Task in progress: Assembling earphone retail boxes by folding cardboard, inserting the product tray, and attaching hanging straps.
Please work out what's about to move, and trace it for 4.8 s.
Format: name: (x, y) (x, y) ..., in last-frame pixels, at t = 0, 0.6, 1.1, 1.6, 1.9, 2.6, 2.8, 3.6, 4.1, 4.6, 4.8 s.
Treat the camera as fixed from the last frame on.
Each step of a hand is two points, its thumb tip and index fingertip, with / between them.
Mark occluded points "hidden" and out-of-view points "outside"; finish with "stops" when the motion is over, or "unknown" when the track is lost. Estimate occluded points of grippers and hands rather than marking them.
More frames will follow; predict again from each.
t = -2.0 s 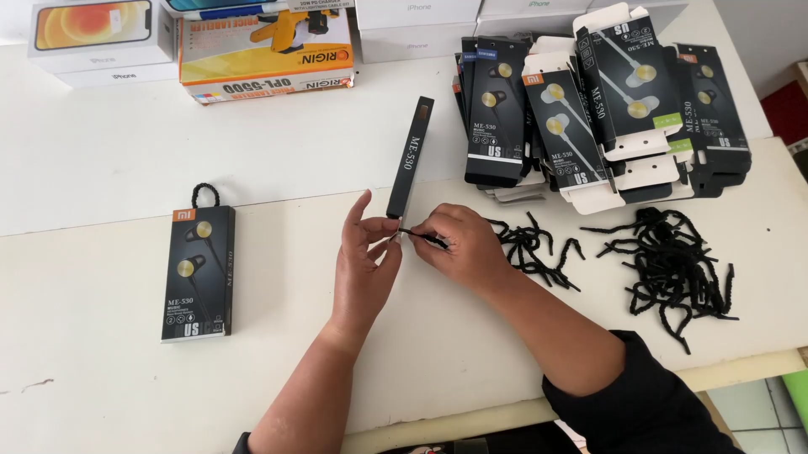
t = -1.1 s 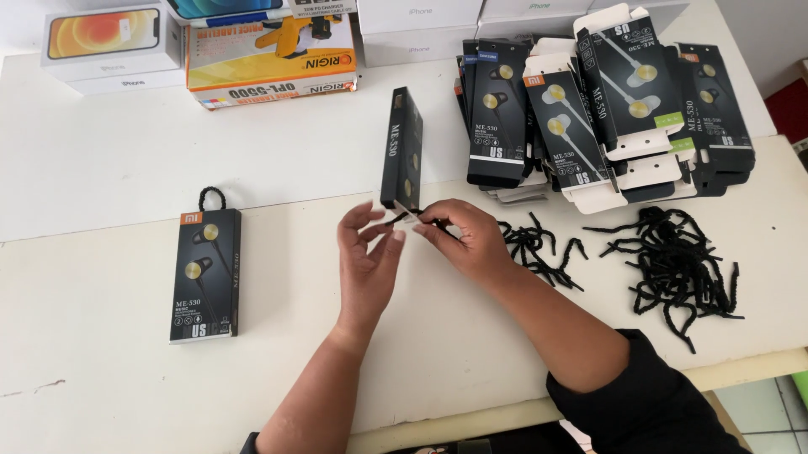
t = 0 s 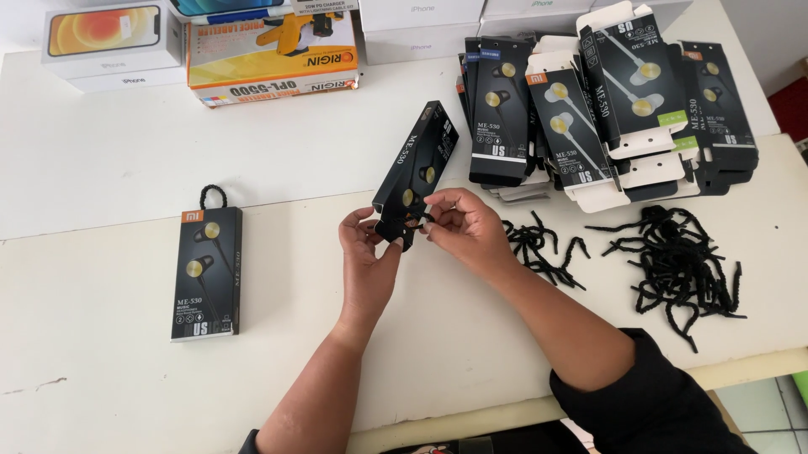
black earphone box: (414, 166) (419, 164) (433, 160) (416, 169) (413, 165) (420, 174) (424, 172) (429, 177) (390, 193) (420, 221) (416, 210)
black cord hanging strap: (420, 221) (418, 224) (420, 222) (397, 223) (405, 224) (411, 234) (421, 229) (432, 216) (377, 200) (429, 185) (443, 173)
left hand: (398, 245)/(371, 214) (401, 244)/(374, 211) (400, 249)/(382, 211) (399, 236)/(375, 214) (398, 240)/(381, 211) (426, 239)/(398, 206) (423, 243)/(409, 212) (419, 248)/(406, 216) (409, 237)/(334, 212) (403, 244)/(402, 242) (403, 240)/(353, 222)
right hand: (427, 231)/(427, 199) (420, 237)/(423, 198) (420, 231)/(429, 192) (419, 234)/(429, 189) (427, 223)/(425, 210) (429, 232)/(421, 212) (431, 224)/(434, 201) (437, 222)/(440, 196) (411, 269)/(410, 220) (440, 243)/(451, 240) (448, 235)/(458, 232)

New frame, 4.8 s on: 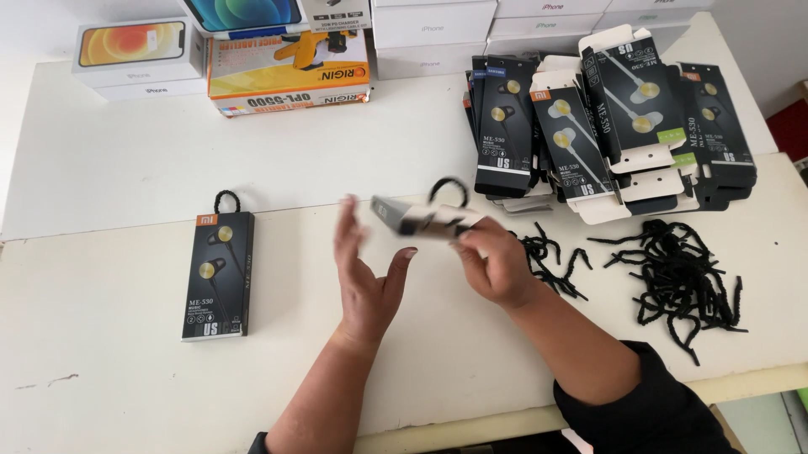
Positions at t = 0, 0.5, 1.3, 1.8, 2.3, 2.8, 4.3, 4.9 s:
black earphone box: (423, 218) (397, 201) (396, 220) (390, 225) (493, 227) (495, 239) (256, 258) (264, 267)
black cord hanging strap: (449, 183) (482, 180) (481, 193) (481, 195) (526, 153) (522, 156) (255, 182) (267, 200)
left hand: (410, 246)/(364, 227) (351, 218)/(344, 211) (316, 225)/(337, 220) (314, 247)/(333, 230) (483, 303)/(499, 299) (490, 316)/(516, 303) (287, 335)/(285, 309) (272, 339)/(287, 322)
right hand: (454, 243)/(463, 240) (520, 187)/(506, 163) (470, 212)/(478, 200) (455, 229)/(470, 210) (553, 169)/(546, 164) (535, 169)/(536, 158) (282, 194)/(267, 184) (286, 222)/(277, 205)

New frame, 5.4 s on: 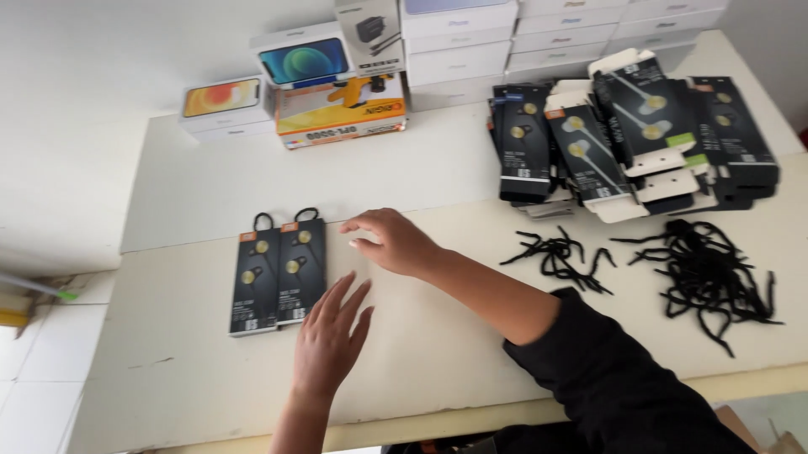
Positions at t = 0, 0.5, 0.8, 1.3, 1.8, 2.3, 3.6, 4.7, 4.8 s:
flat black earphone carton with open flaps: (586, 151) (586, 151) (586, 151) (586, 151) (584, 152) (557, 166) (462, 243) (486, 255) (472, 245)
left hand: (367, 307)/(367, 284) (472, 265)/(464, 239) (473, 264)/(464, 240) (472, 255)/(469, 222) (604, 207)/(561, 197) (536, 236)/(527, 216) (447, 255)/(435, 242) (476, 292)/(479, 255) (466, 280)/(466, 248)
right hand: (353, 241)/(341, 231) (479, 258)/(475, 251) (477, 261)/(476, 252) (484, 268)/(479, 253) (594, 220)/(591, 190) (566, 226)/(598, 168) (493, 246)/(489, 218) (498, 222)/(493, 227) (497, 238)/(500, 260)

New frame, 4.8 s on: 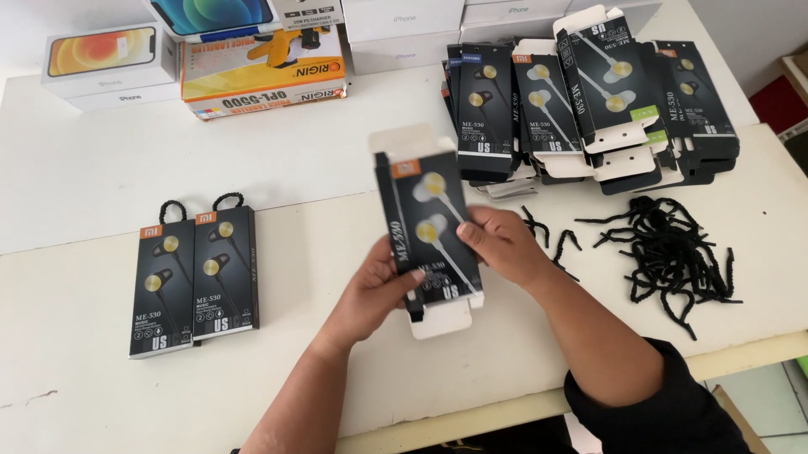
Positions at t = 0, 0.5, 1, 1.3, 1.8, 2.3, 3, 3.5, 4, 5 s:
flat black earphone carton with open flaps: (429, 232) (414, 241) (395, 240) (396, 262) (435, 275) (439, 250) (408, 227) (425, 199) (446, 213) (461, 228)
left hand: (423, 274)/(422, 236) (374, 243)/(372, 206) (359, 234)/(358, 207) (365, 233)/(365, 211) (415, 268)/(412, 222) (428, 287)/(431, 240) (386, 251)/(381, 216) (400, 276)/(399, 227) (410, 278)/(412, 234) (430, 297)/(426, 247)
right hand: (457, 224)/(461, 248) (442, 256)/(468, 282) (437, 281)/(471, 297) (436, 306)/(466, 306) (435, 235)/(442, 257) (440, 243)/(457, 257) (438, 274)/(448, 281) (453, 253)/(455, 259) (451, 219)/(449, 206) (470, 202)/(473, 187)

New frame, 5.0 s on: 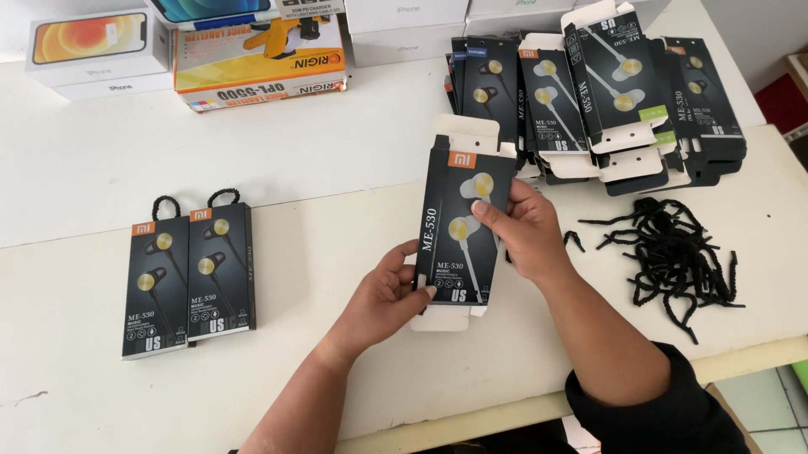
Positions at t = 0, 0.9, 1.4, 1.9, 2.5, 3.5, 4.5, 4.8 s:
flat black earphone carton with open flaps: (463, 227) (434, 272) (411, 229) (430, 228) (426, 224) (443, 241) (443, 235) (449, 237)
left hand: (431, 297)/(426, 246) (352, 239)/(373, 212) (399, 255)/(371, 209) (408, 263)/(398, 219) (413, 266)/(391, 226) (427, 266)/(428, 239) (421, 270)/(420, 237) (433, 278)/(430, 233)
right hand: (473, 201)/(476, 186) (449, 243)/(445, 232) (461, 223)/(456, 183) (445, 237)/(448, 215) (453, 232)/(457, 210) (457, 219)/(461, 203) (470, 204)/(470, 192) (481, 198)/(477, 185)

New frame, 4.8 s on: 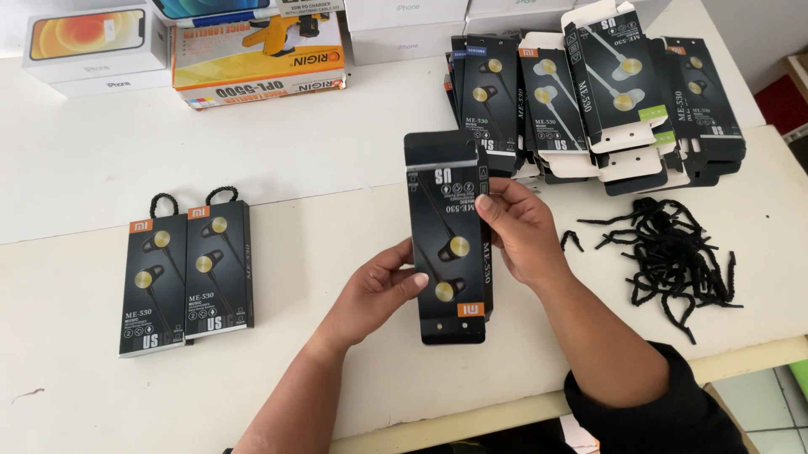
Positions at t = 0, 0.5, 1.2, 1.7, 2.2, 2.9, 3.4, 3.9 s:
flat black earphone carton with open flaps: (449, 237) (418, 212) (408, 238) (440, 270) (466, 231) (470, 219) (439, 175) (363, 189)
left hand: (433, 278)/(431, 232) (418, 260)/(400, 215) (400, 244)/(385, 224) (428, 270)/(419, 257) (440, 288)/(412, 309) (430, 289)/(421, 280) (416, 263)/(402, 242) (360, 229)/(365, 210)
right hand: (482, 198)/(478, 184) (446, 230)/(445, 203) (437, 259)/(437, 237) (449, 230)/(443, 218) (490, 184)/(487, 184) (486, 218)/(470, 228) (449, 238)/(445, 217) (432, 288)/(428, 234)

